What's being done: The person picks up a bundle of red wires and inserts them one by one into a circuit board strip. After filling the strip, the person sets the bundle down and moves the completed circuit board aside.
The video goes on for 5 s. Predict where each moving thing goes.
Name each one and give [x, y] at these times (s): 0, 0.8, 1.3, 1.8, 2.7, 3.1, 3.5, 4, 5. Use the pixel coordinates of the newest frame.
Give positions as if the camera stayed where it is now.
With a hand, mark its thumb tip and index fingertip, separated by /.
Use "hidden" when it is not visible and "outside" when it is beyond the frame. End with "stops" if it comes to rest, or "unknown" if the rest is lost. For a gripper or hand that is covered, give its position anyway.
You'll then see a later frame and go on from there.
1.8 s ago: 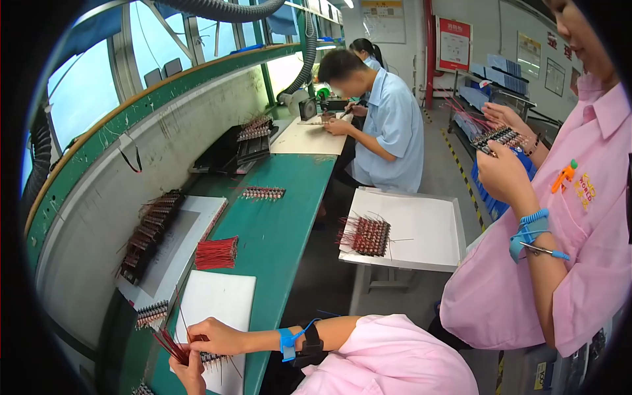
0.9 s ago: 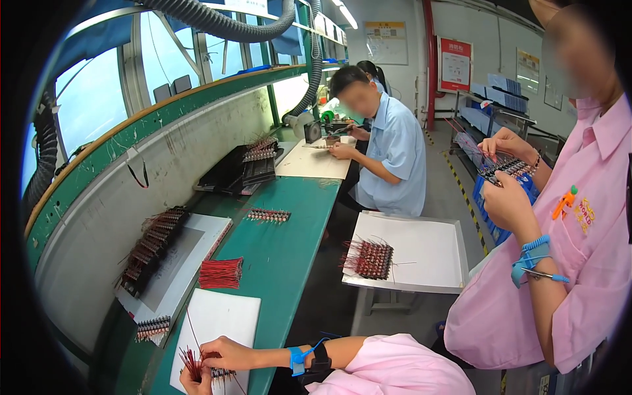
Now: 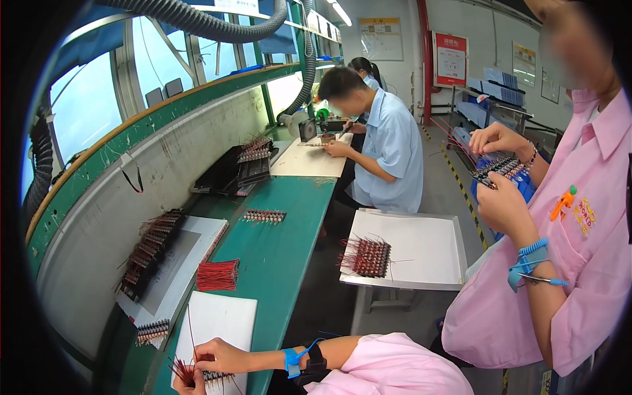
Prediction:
bundle of red wires: [185, 373] [187, 369] [186, 371] [186, 371] [188, 374] [185, 377] [183, 371] [192, 353] [199, 353]
left hand: [197, 370]/[196, 368] [200, 366]/[198, 363] [200, 368]/[198, 367] [200, 368]/[198, 367] [202, 371]/[198, 369] [194, 370]/[193, 372] [196, 369]/[192, 366] [200, 357]/[203, 359] [205, 359]/[208, 365]

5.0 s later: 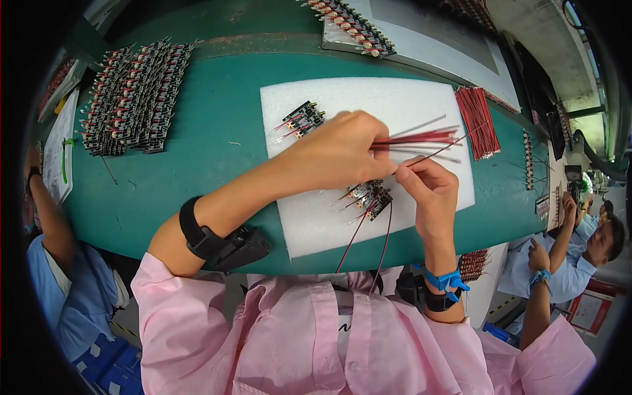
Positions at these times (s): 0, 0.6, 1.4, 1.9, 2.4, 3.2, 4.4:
bundle of red wires: [393, 142] [376, 143] [377, 164] [346, 235] [317, 54] [354, 76] [393, 124]
single red wire: [441, 149] [424, 147] [430, 149] [417, 163] [401, 192] [370, 243] [370, 243]
single red wire: hidden hidden hidden hidden hidden [405, 96] [424, 137]
left hand: [389, 161]/[372, 161] [364, 155]/[344, 160] [341, 168]/[335, 163] [320, 214]/[316, 206] [345, 62]/[345, 91] [374, 82]/[391, 106] [390, 139]/[366, 139]
right hand: [398, 170]/[397, 171] [383, 175]/[389, 178] [383, 178]/[386, 174] [384, 178]/[385, 175] [388, 184]/[381, 178] [388, 137]/[381, 143] [390, 157]/[392, 156]

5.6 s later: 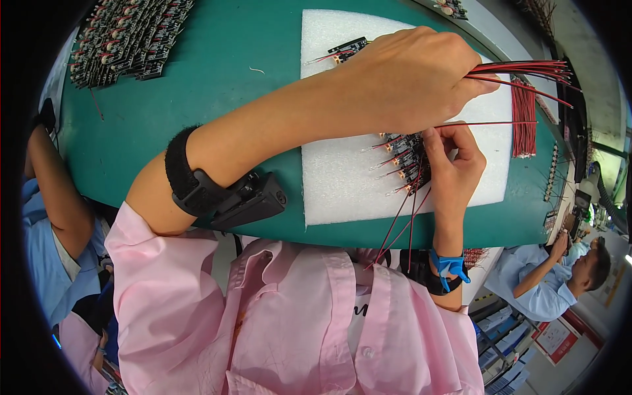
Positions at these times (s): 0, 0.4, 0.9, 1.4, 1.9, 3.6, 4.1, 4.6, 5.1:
bundle of red wires: [494, 69] [494, 70] [493, 72] [490, 75] [490, 79] hidden [489, 99] [364, 220] [363, 221]
left hand: [488, 99]/[448, 85] [488, 98]/[442, 87] [484, 88]/[442, 78] [482, 90]/[443, 82] [483, 96]/[435, 89] unknown

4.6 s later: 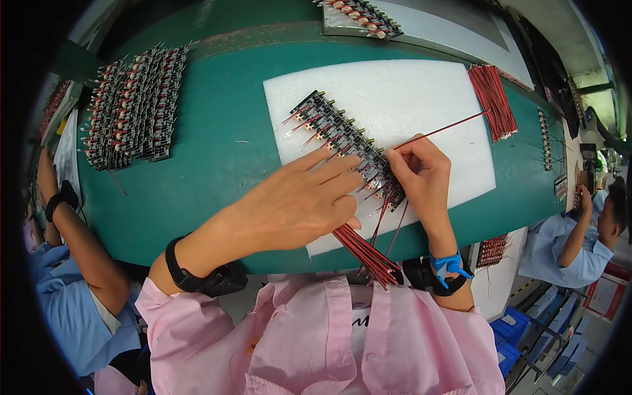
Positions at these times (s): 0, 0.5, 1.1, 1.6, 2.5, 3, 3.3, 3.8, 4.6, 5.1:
bundle of red wires: [354, 242] [354, 243] [356, 243] [356, 243] [360, 75] [337, 64] [355, 87] [305, 69] [375, 116] [387, 129]
single red wire: [440, 129] [432, 130] [433, 129] [429, 145] [367, 218] stops
single red wire: hidden hidden hidden hidden hidden [424, 82] [410, 77] [415, 78] [431, 97] [429, 100]
left hand: [350, 229]/[327, 212] [347, 229]/[328, 212] [347, 227]/[330, 210] [347, 230]/[330, 211] [381, 60]/[401, 92] [363, 65]/[382, 92] [393, 103]/[383, 118] [331, 59]/[335, 75] [379, 140]/[369, 147] [377, 148]/[366, 150]
right hand: [392, 151]/[398, 157] [394, 151]/[395, 149] [394, 151]/[397, 149] [396, 153]/[397, 150] [399, 134]/[397, 135] [404, 110]/[399, 120] [391, 116]/[389, 127] [395, 117]/[388, 126] [394, 131]/[393, 137] [386, 147]/[384, 148]

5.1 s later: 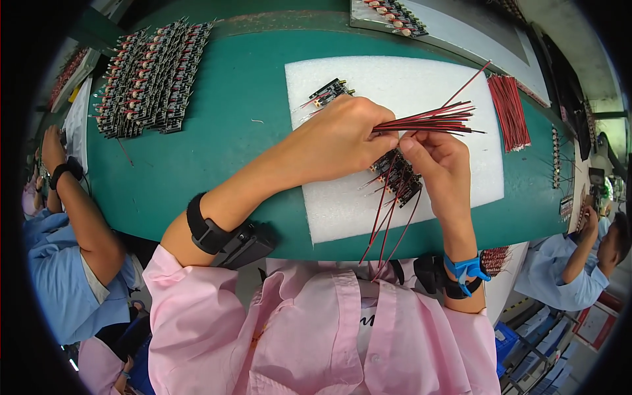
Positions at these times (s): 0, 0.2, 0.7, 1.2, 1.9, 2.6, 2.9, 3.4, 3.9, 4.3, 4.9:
bundle of red wires: [405, 123] [403, 117] [394, 92] [395, 94] [381, 60] [373, 53] [369, 49] [371, 50] [372, 52] [373, 53] [377, 52]
single red wire: [449, 101] [453, 104] [433, 101] [437, 95] [436, 96] [427, 103] [429, 91] [429, 89] [432, 90] [429, 92] [434, 91]
left hand: [393, 142]/[382, 142] [394, 142]/[379, 143] [397, 111]/[373, 122] [400, 111]/[375, 122] [393, 79]/[370, 99] unknown
right hand: [402, 142]/[400, 143] [402, 143]/[402, 142] [402, 137]/[405, 141] [400, 133]/[407, 139] [402, 136]/[409, 140] stops

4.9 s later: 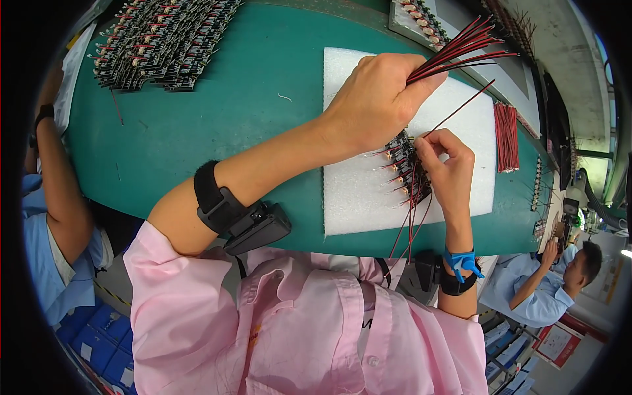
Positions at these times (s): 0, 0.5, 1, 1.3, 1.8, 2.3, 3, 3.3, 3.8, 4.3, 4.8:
bundle of red wires: [434, 63] [434, 65] [434, 64] [434, 63] [433, 61] [430, 60] [426, 64] [424, 63] [392, 67] [411, 68] [411, 79]
single red wire: [459, 108] [453, 102] [446, 117] [455, 120] [457, 126] [457, 111] [458, 118] [446, 126] [375, 168] stops
single red wire: hidden hidden hidden hidden hidden hidden hidden hidden hidden [436, 54] [469, 77]
right hand: [421, 142]/[426, 145] [420, 141]/[425, 144] [420, 142]/[425, 144] [419, 142]/[424, 144] [421, 141]/[424, 144] [419, 143]/[425, 144] [419, 143]/[423, 145] [417, 147]/[419, 147] [426, 133]/[427, 129] [417, 100]/[412, 108] [447, 96]/[436, 102]

